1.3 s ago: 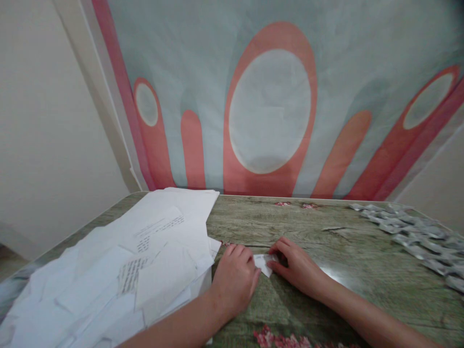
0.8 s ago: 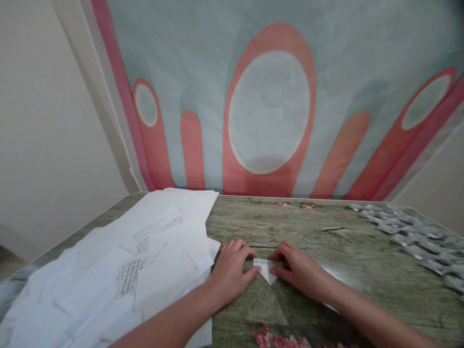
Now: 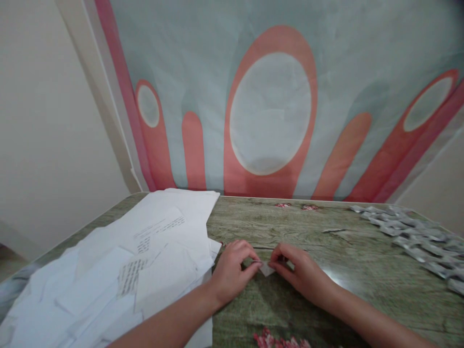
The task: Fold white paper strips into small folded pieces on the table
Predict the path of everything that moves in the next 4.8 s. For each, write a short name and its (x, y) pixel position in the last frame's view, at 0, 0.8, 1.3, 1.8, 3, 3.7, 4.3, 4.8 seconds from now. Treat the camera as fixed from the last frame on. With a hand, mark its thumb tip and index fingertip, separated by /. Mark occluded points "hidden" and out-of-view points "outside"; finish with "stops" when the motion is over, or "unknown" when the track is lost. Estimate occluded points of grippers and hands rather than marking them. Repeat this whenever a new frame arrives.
left hand: (261, 265)/(260, 265) (261, 269)/(260, 270) (258, 263)/(257, 265) (258, 262)/(254, 263) (265, 274)/(271, 266) (261, 279)/(269, 266) (259, 277)/(269, 266) (253, 270)/(254, 270)
right hand: (274, 264)/(275, 268) (274, 268)/(273, 274) (274, 263)/(279, 268) (274, 262)/(279, 268) (273, 261)/(271, 252) (279, 260)/(277, 239) (272, 261)/(271, 243) (273, 262)/(271, 242)

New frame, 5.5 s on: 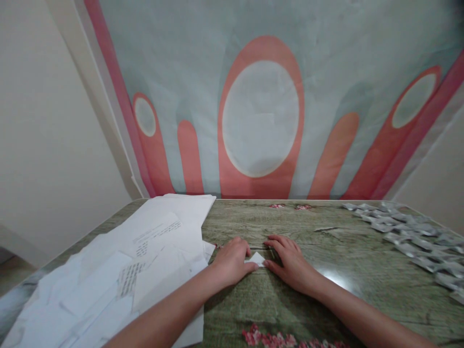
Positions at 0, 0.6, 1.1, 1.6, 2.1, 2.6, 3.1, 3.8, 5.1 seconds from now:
small folded white paper: (257, 260) (266, 245) (269, 249) (268, 244) (269, 245) (269, 246) (270, 248) (270, 248) (270, 239)
left hand: (256, 267)/(250, 257) (266, 253)/(264, 251) (273, 255)/(268, 262) (269, 250)/(268, 255) (271, 251)/(269, 255) (273, 252)/(270, 256) (273, 254)/(271, 258) (272, 251)/(271, 250) (264, 243)/(265, 243)
right hand: (268, 261)/(265, 245) (275, 246)/(275, 250) (281, 253)/(281, 260) (284, 249)/(288, 251) (285, 250)/(283, 249) (285, 250)/(283, 247) (284, 252)/(283, 249) (283, 252)/(282, 254) (284, 247)/(281, 247)

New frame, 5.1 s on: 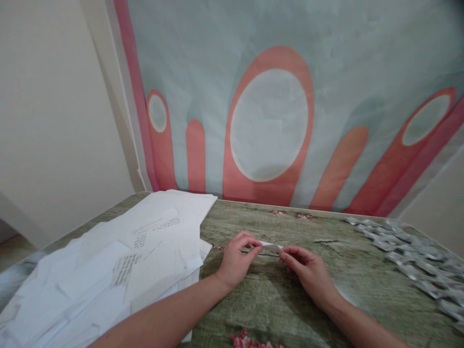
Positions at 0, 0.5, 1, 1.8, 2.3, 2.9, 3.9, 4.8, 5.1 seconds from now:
small folded white paper: (268, 245) (270, 245) (273, 250) (266, 258) (266, 260) (265, 258) (267, 256) (269, 247) (269, 248)
left hand: (262, 247)/(262, 248) (262, 248)/(262, 251) (265, 251)/(263, 255) (270, 264)/(265, 270) (270, 265)/(266, 271) (270, 262)/(264, 269) (265, 248)/(266, 247) (256, 239)/(267, 254) (255, 241)/(270, 254)
right hand: (281, 254)/(278, 254) (282, 253)/(277, 253) (284, 251)/(282, 248) (276, 264)/(275, 256) (277, 257)/(276, 271) (278, 259)/(274, 276) (278, 262)/(280, 272) (280, 258)/(281, 268) (280, 258)/(281, 267)

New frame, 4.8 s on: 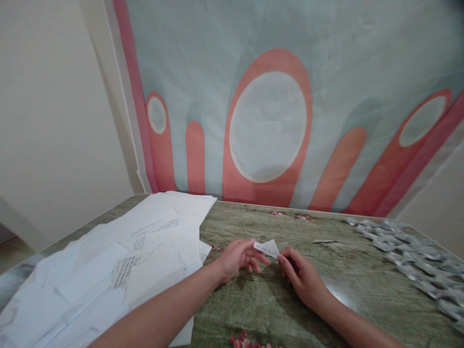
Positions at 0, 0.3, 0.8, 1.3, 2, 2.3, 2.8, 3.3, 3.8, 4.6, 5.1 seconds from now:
small folded white paper: (269, 248) (268, 250) (270, 250) (272, 252) (271, 251) (273, 252) (273, 251) (275, 249) (275, 253) (271, 263) (271, 265)
left hand: (256, 240)/(266, 255) (255, 242)/(269, 255) (260, 244)/(269, 254) (268, 252)/(268, 262) (269, 253)/(264, 260) (271, 258)/(267, 264) (271, 257)/(266, 264) (271, 257)/(266, 265) (274, 266)/(269, 273) (273, 275)/(281, 257) (269, 267)/(277, 260)
right hand: (280, 259)/(281, 269) (280, 259)/(281, 269) (280, 258)/(282, 269) (284, 254)/(286, 265) (282, 253)/(282, 262) (283, 253)/(282, 264) (283, 252)/(285, 264) (277, 262)/(274, 263) (279, 261)/(274, 263) (276, 267)/(275, 273) (279, 265)/(275, 267)

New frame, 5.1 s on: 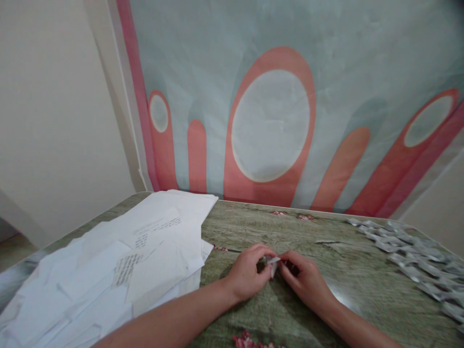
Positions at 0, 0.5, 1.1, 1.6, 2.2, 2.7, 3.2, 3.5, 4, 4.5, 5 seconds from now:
left hand: (271, 267)/(280, 259) (269, 268)/(279, 265) (275, 289)/(277, 267) (284, 305)/(276, 268) (284, 313)/(276, 268) unknown
right hand: (281, 265)/(277, 267) (284, 268)/(275, 268) (285, 272)/(274, 273) (283, 273)/(275, 272) (280, 270)/(267, 259) (284, 276)/(274, 267) (280, 276)/(271, 272) (277, 274)/(271, 273) (276, 263)/(275, 269) stops

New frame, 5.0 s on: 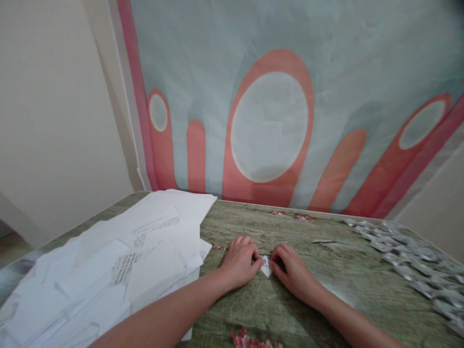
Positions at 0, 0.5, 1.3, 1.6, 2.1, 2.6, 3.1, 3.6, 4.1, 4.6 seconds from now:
left hand: (263, 261)/(257, 259) (262, 260)/(258, 259) (261, 278)/(270, 270) (262, 276)/(270, 269) (258, 281)/(266, 265) (256, 286)/(260, 267) (259, 271)/(262, 272) (265, 270)/(266, 258) (265, 272)/(265, 261) (269, 264)/(269, 265)
right hand: (274, 262)/(273, 265) (274, 262)/(273, 264) (274, 262)/(273, 265) (282, 270)/(269, 269) (279, 272)/(269, 269) (285, 273)/(270, 269) (283, 272)/(270, 269) (271, 266)/(274, 267) stops

